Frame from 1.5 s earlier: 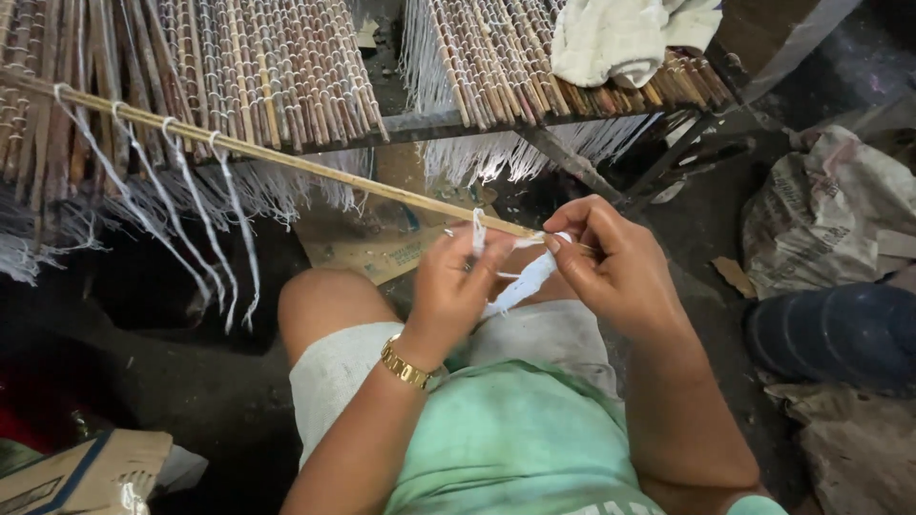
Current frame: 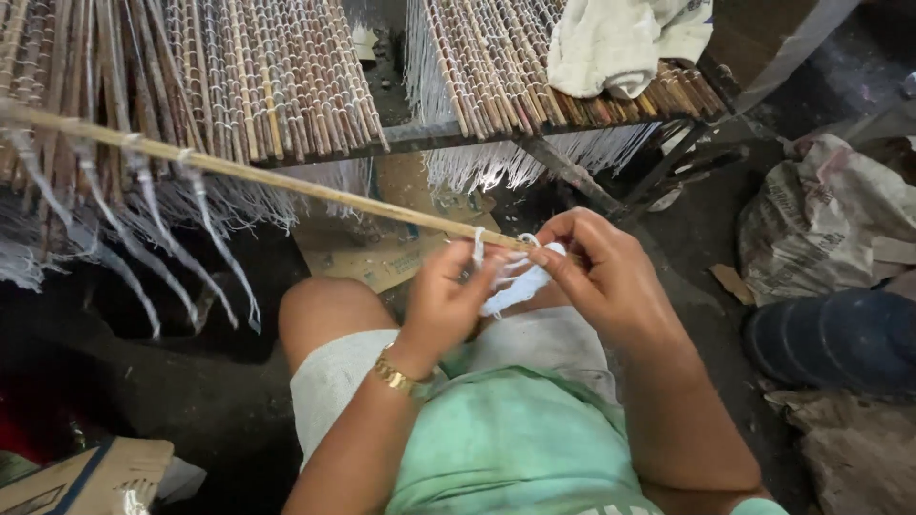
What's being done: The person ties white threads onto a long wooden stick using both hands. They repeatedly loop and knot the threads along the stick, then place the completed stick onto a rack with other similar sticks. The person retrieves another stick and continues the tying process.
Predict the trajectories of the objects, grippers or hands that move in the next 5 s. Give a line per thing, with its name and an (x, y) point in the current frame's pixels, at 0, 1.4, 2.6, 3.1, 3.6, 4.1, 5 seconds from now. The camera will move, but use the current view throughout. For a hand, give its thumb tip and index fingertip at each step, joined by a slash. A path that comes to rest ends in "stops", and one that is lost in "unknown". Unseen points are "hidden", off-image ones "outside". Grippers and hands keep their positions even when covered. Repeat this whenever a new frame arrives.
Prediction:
light wooden stick: (272, 179) (244, 124) (350, 130) (283, 147) (281, 128) (284, 120) (293, 170)
small bundle of white threads: (518, 286) (511, 287) (558, 237) (538, 263) (533, 276) (538, 253) (523, 272)
left hand: (502, 262)/(507, 257) (402, 213)/(422, 232) (524, 216)/(538, 199) (553, 270)/(529, 227) (544, 254)/(539, 245) (536, 244)/(534, 237) (508, 228)/(530, 241)
right hand: (538, 254)/(544, 252) (532, 238)/(515, 209) (608, 211)/(584, 189) (589, 211)/(561, 216) (573, 227)/(551, 216) (574, 222)/(550, 213) (579, 225)/(553, 208)

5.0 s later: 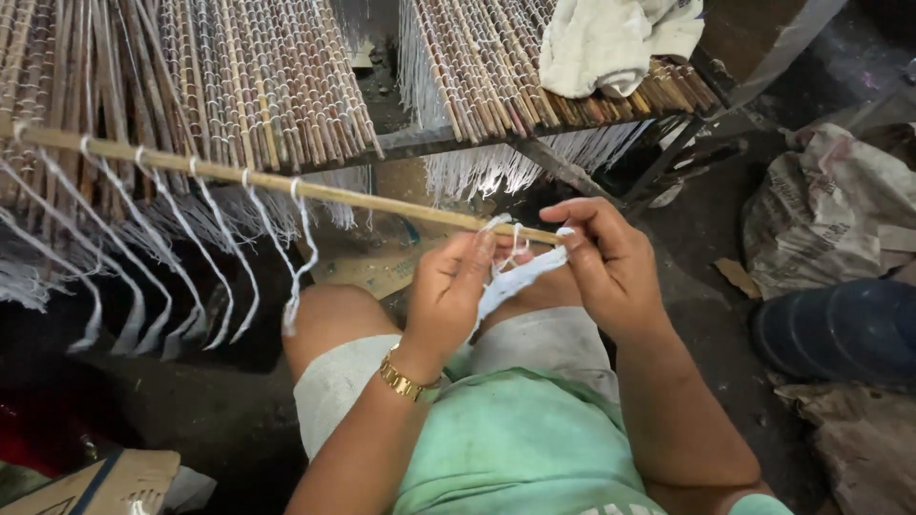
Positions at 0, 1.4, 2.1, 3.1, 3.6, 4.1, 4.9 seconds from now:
light wooden stick: (286, 185) (255, 144) (340, 137) (281, 138) (289, 162) (292, 159) (254, 199)
small bundle of white threads: (518, 278) (518, 283) (523, 259) (565, 236) (505, 270) (537, 261) (518, 279)
left hand: (501, 235)/(524, 247) (450, 221)/(471, 252) (365, 216)/(396, 238) (574, 264)/(562, 233) (487, 225)/(500, 221) (534, 264)/(536, 256) (387, 222)/(396, 206)
right hand: (573, 230)/(547, 213) (549, 238)/(524, 223) (589, 200)/(582, 196) (588, 206)/(559, 195) (557, 240)/(548, 222) (539, 252)/(541, 230) (638, 238)/(629, 225)

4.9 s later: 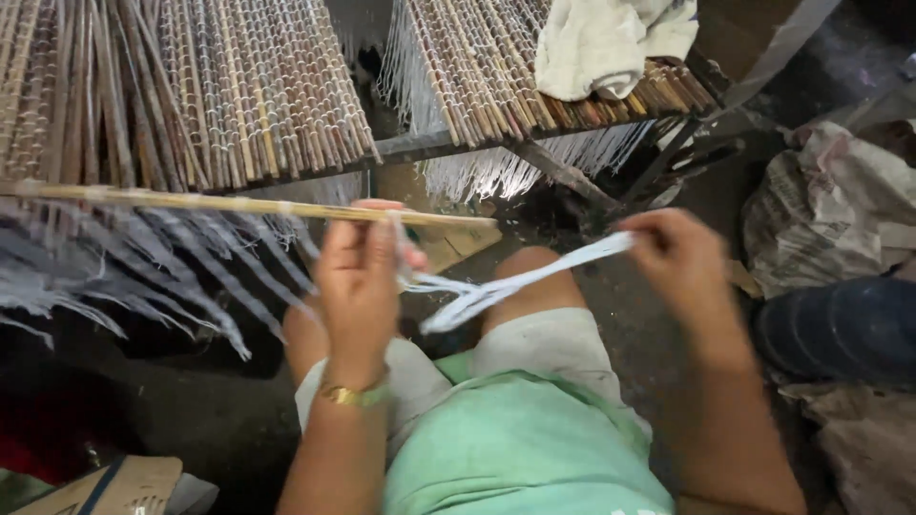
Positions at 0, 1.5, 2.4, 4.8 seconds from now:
light wooden stick: (250, 206) (231, 185) (202, 163) outside
small bundle of white threads: (515, 282) (494, 257) (498, 306) (539, 344)
left hand: (383, 226)/(392, 211) (483, 253)/(493, 247) (430, 237)/(458, 244) (416, 288)/(418, 292)
right hand: (634, 239)/(625, 226) (506, 249)/(504, 223) (531, 239)/(493, 216) outside

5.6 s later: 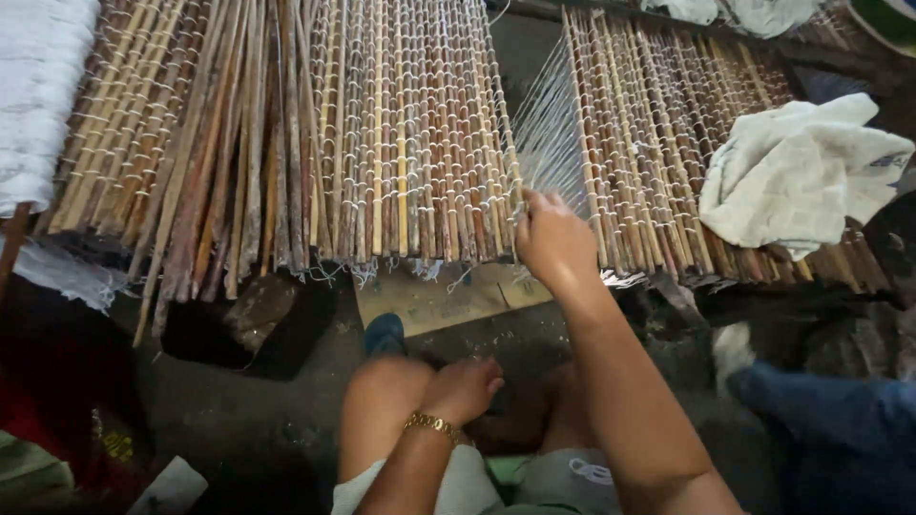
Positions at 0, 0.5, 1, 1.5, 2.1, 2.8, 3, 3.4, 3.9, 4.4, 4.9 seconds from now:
light wooden stick: (501, 114) (496, 133) stops
small bundle of white threads: (591, 472) (591, 472) (591, 472) (591, 472) (592, 441) (305, 350) (343, 411) (33, 321) hidden hidden hidden
left hand: (500, 381)/(496, 379) (493, 369)/(493, 367) (508, 409)/(504, 410) (569, 475)/(556, 475) (551, 413)/(547, 419) (418, 354)/(411, 355) (317, 342)/(302, 333) outside (30, 250)/(17, 193) (18, 247)/outside (25, 260)/(4, 214)
right hand: (519, 219)/(520, 199) (512, 210)/(514, 196) (705, 325)/(694, 307) (749, 354)/(743, 356) (607, 325)/(589, 302) (589, 332)/(575, 320) (558, 375)/(541, 362) (517, 378)/(506, 380) stops

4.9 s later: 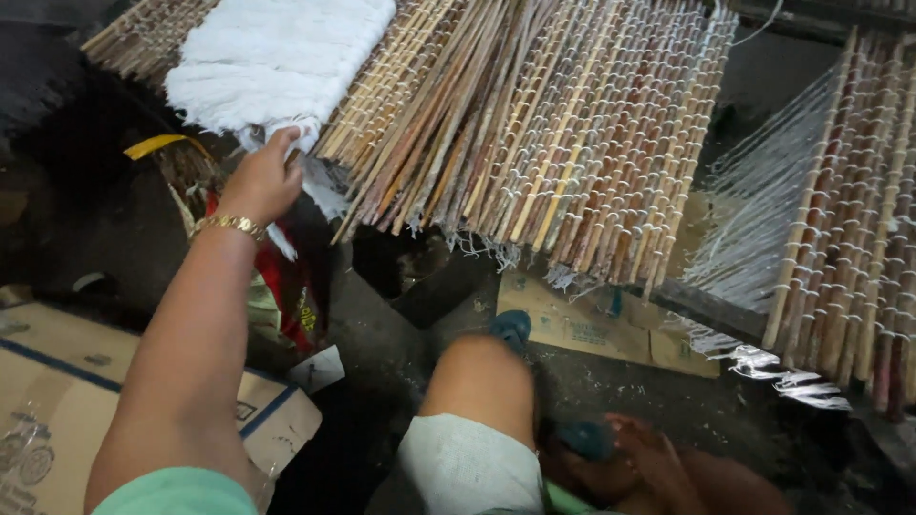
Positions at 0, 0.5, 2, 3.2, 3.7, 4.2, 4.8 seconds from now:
left hand: (299, 165)/(300, 134) (288, 150)/(290, 113) (320, 122)/(313, 102) unknown
right hand: (618, 425)/(606, 419) (622, 421)/(611, 414) (607, 447)/(605, 439) (587, 463)/(588, 452) (578, 468)/(580, 452) (606, 473)/(615, 458) (631, 471)/(624, 461)

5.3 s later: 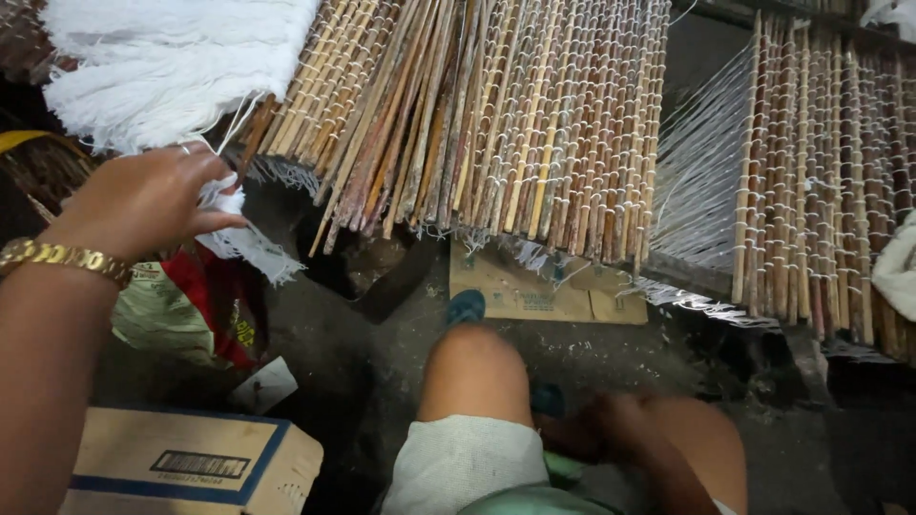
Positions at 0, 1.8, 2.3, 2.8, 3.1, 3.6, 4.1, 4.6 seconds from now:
dark wooden stick: hidden (637, 243) (731, 429) (721, 404) (702, 395) (702, 398) (717, 395) (726, 408)
thick bundle of white threads: (240, 86) (442, 236) (563, 324) (635, 343) (629, 340) (665, 329) (671, 331) (696, 350)
left hand: (240, 226)/(219, 190) (460, 86)/(455, 43) (605, 252)/(638, 234) (654, 291)/(641, 283) (633, 279)/(634, 281) (660, 305)/(656, 302) (662, 324)/(649, 297) (672, 327)/(675, 314)
right hand: (595, 416)/(593, 407) (693, 415)/(682, 379) outside outside/(873, 512) outside/(841, 492) outside/(817, 493) (835, 502)/(814, 490) (833, 509)/(828, 484)

